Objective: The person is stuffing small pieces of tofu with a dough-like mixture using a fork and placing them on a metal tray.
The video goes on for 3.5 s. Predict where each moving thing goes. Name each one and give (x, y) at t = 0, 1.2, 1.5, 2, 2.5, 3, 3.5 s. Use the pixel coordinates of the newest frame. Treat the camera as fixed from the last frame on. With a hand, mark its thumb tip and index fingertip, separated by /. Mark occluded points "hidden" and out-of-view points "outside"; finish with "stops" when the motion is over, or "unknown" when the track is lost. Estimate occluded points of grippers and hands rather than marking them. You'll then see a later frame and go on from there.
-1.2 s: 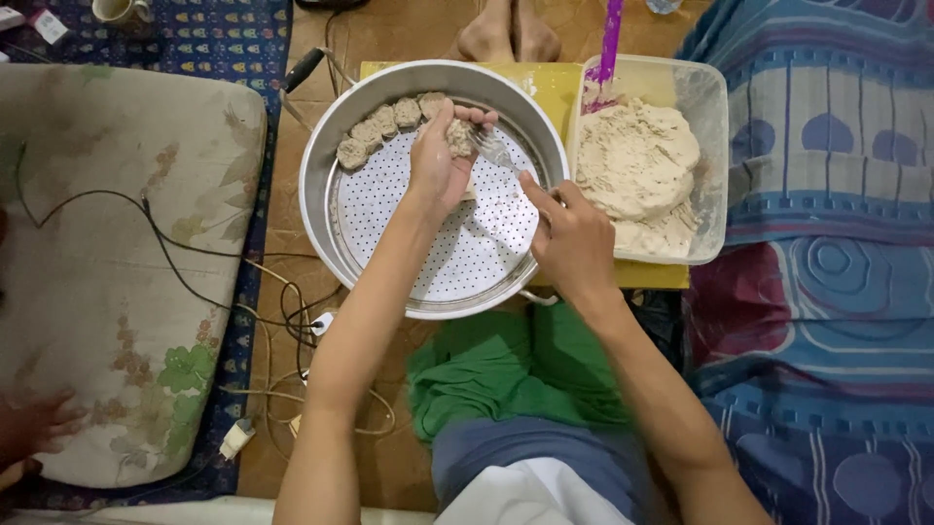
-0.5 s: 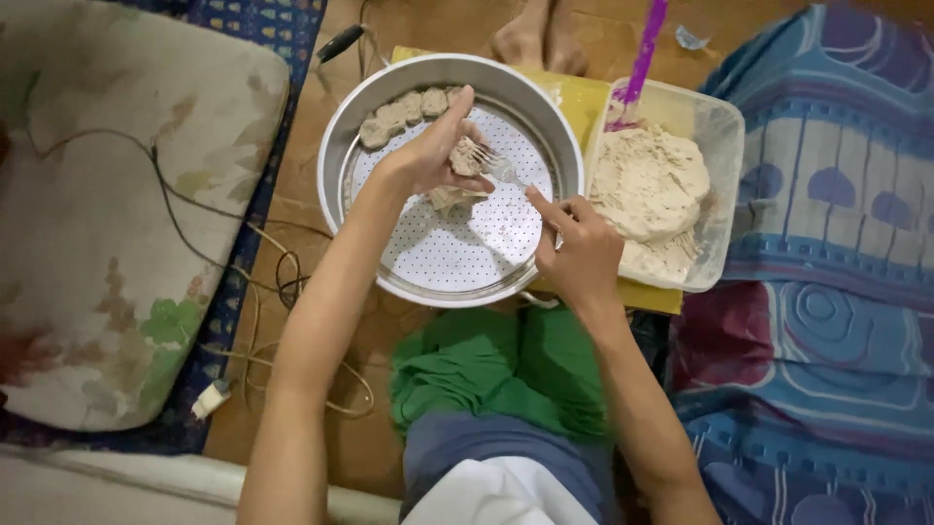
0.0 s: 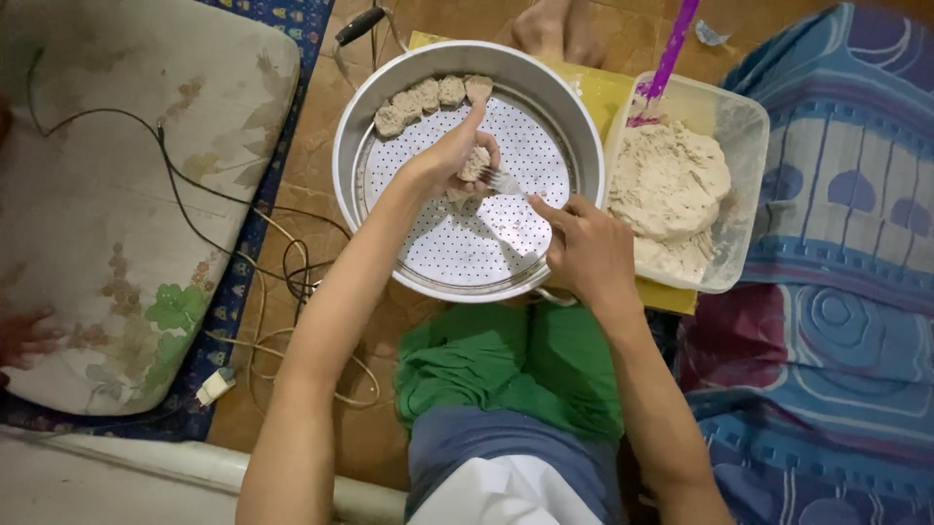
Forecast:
metal fork: (517, 191) (525, 184) (526, 184) (537, 170) (525, 178) stops
stuffed beige tofu piece: (473, 163) (475, 165) (477, 166) (477, 159) (485, 136) (473, 128) (391, 163)
left hand: (484, 96)/(494, 166) (489, 95)/(494, 168) (495, 98)/(508, 170) (486, 93)/(498, 156) (488, 110)/(500, 118) (475, 101)/(484, 106) (402, 174)/(403, 152)
right hand: (563, 227)/(531, 199) (574, 223)/(540, 193) (574, 225)/(541, 194) (579, 219)/(550, 184) (567, 225)/(539, 188) stops

